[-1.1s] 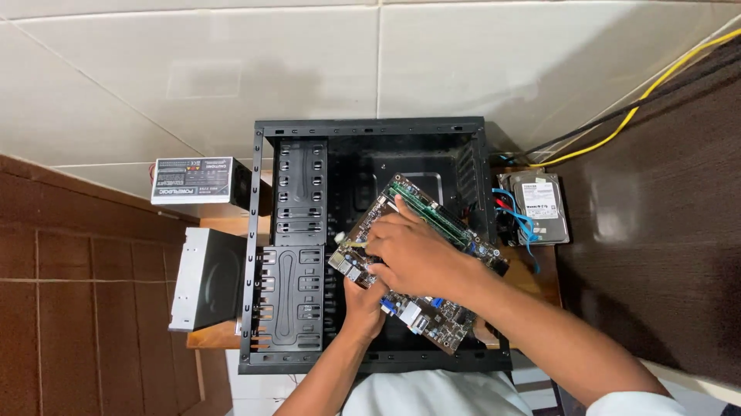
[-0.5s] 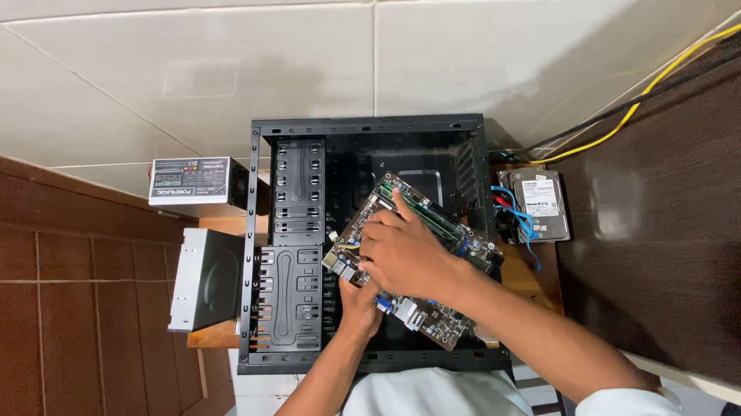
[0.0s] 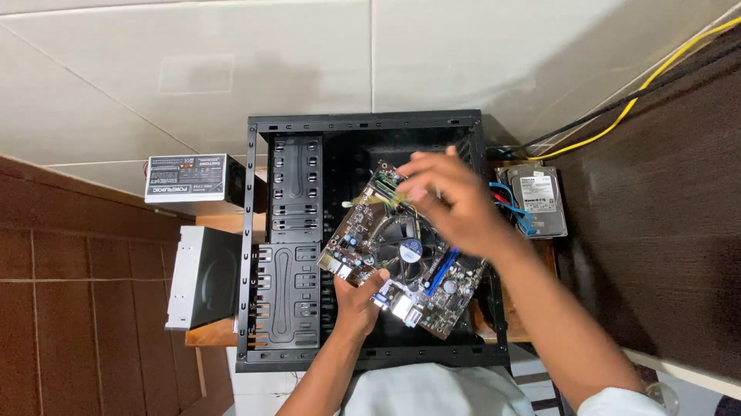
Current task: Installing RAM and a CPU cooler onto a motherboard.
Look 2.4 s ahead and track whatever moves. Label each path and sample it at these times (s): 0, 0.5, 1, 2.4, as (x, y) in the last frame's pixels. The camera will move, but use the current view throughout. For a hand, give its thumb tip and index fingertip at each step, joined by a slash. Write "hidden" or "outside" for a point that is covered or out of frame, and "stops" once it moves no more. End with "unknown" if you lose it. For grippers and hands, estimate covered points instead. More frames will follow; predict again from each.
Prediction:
motherboard with CPU cooler and RAM: (405, 251) (416, 263) (419, 272) (399, 239)
left hand: (393, 277)/(374, 252) (390, 268)/(369, 254) (394, 260)/(355, 230) (379, 288)/(378, 291)
right hand: (411, 192)/(407, 200) (459, 227)/(452, 204) (448, 275)/(459, 222) (437, 270)/(465, 239)

